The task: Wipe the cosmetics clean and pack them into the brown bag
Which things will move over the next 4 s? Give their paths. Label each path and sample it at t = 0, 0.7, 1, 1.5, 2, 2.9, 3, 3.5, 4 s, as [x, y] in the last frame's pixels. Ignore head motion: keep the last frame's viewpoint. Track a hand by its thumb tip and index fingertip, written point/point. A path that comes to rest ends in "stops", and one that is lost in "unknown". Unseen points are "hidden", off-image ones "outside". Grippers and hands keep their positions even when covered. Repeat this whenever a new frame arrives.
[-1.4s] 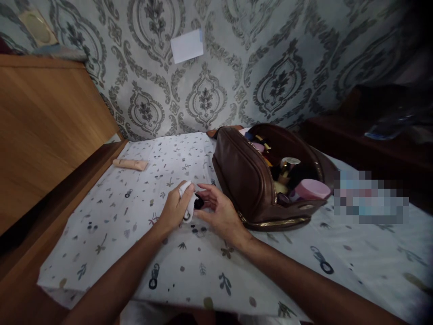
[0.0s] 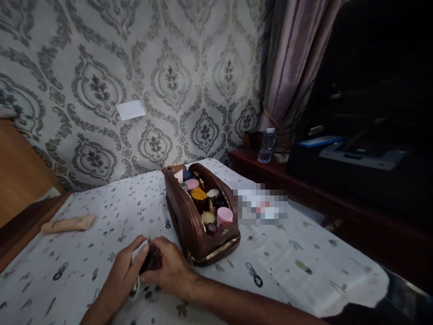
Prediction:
black-lidded cosmetic jar: [146, 259] [171, 232] [211, 179] [219, 177] [222, 178] [220, 180] [220, 180] [218, 184] [206, 193]
white cleaning wipe: [138, 263] [146, 251] [150, 244] stops
right hand: [138, 282]/[144, 258] [165, 252]/[163, 219] [207, 187]/[206, 173] [214, 184]/[214, 171] [217, 185]/[218, 171] [215, 188]/[217, 174] [215, 188]/[216, 175] [215, 194]/[217, 161] [214, 194]/[210, 176]

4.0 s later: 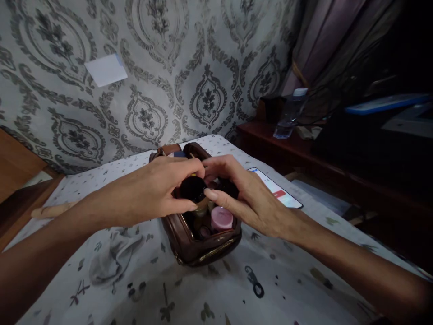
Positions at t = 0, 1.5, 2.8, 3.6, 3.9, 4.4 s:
black-lidded cosmetic jar: [194, 190] [197, 215] [193, 214] [193, 204] [197, 219] [196, 217]
left hand: [194, 201]/[199, 187] [196, 225]/[195, 214] [186, 220]/[188, 214] [196, 210]/[193, 200] [196, 221]/[189, 221] [198, 222]/[192, 220]
right hand: [204, 195]/[200, 165] [219, 252]/[201, 252] [208, 251]/[202, 216] [209, 249]/[209, 229] stops

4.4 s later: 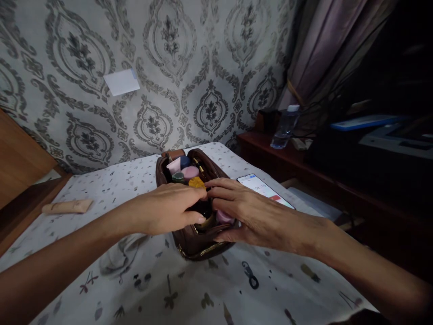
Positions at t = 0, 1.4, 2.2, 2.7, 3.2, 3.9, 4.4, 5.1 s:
black-lidded cosmetic jar: [202, 210] [194, 210] [195, 200] [188, 191] [186, 190] [194, 197] [192, 198] [190, 199]
small pale yellow cream jar: hidden hidden hidden hidden hidden [214, 194] [213, 195] [205, 195]
left hand: [204, 214]/[198, 214] [195, 211]/[191, 213] [195, 198]/[197, 193] [188, 194]/[194, 184] [184, 194]/[193, 181] [195, 205]/[196, 196] [191, 202]/[194, 205] [196, 230]/[192, 237]
right hand: [212, 240]/[214, 222] [206, 237]/[204, 243] [205, 242]/[210, 231] [202, 207]/[202, 216] [202, 214]/[197, 208] [216, 200]/[219, 192] [214, 201]/[216, 193] [214, 202]/[204, 195]

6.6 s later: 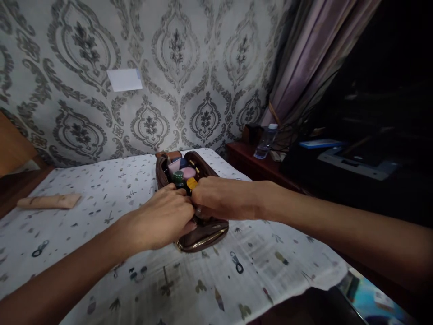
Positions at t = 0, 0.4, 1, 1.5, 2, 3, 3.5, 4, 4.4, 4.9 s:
small pale yellow cream jar: [202, 213] [203, 217] [202, 214] [202, 203] [203, 192] [204, 199] [204, 209] [203, 209] [205, 211] [204, 214]
left hand: [194, 225]/[187, 222] [193, 225]/[186, 222] [194, 227]/[185, 220] [195, 229]/[186, 219] [195, 228]/[192, 227] [193, 222]/[203, 218] [192, 226]/[199, 226] [189, 224]/[194, 229] [197, 226]/[195, 226] [196, 226]/[190, 227]
right hand: [203, 208]/[209, 215] [199, 212]/[208, 214] [206, 220]/[212, 219] [203, 208]/[210, 209] [200, 193]/[212, 199] [203, 201]/[209, 205] [203, 206]/[208, 210] [206, 212]/[207, 213] [210, 215]/[211, 214] [212, 217]/[211, 218]

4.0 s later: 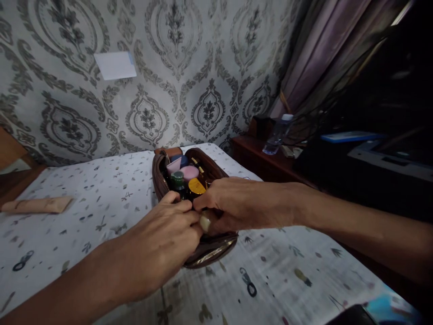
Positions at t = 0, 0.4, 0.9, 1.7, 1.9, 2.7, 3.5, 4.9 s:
left hand: [190, 242]/[196, 249] [200, 245]/[197, 244] [199, 244]/[191, 245] [193, 248]/[184, 233] [193, 250]/[180, 235] [191, 250]/[179, 237] [196, 250]/[196, 231] [185, 175]/[189, 178]
right hand: [212, 227]/[213, 228] [216, 231]/[218, 229] [219, 235]/[217, 234] [221, 235]/[213, 234] [221, 236]/[216, 236] [205, 228]/[205, 223] [214, 212]/[208, 213] [221, 202]/[205, 193]

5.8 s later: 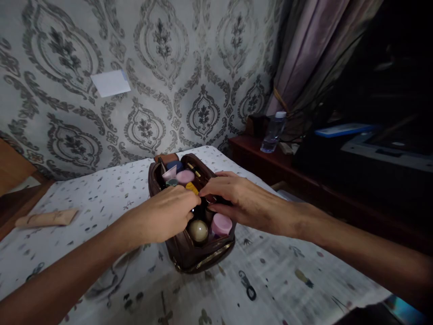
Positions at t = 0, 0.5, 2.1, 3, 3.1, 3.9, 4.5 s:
white cleaning wipe: [110, 280] [110, 280] [110, 280] hidden hidden hidden [54, 299]
peach cosmetic tube: [47, 219] [47, 219] [47, 219] [47, 219] [47, 219] [65, 217] [98, 270]
left hand: [187, 209]/[194, 215] [193, 196]/[196, 208] [141, 212]/[151, 196] [106, 265]/[117, 254] [95, 259]/[107, 257] [53, 220]/[67, 218] [81, 243]/[87, 248]
right hand: [209, 204]/[200, 206] [211, 205]/[198, 207] [188, 186]/[189, 193] [103, 281]/[100, 280] [104, 274]/[101, 276] [110, 286]/[102, 283] [107, 286]/[106, 255]

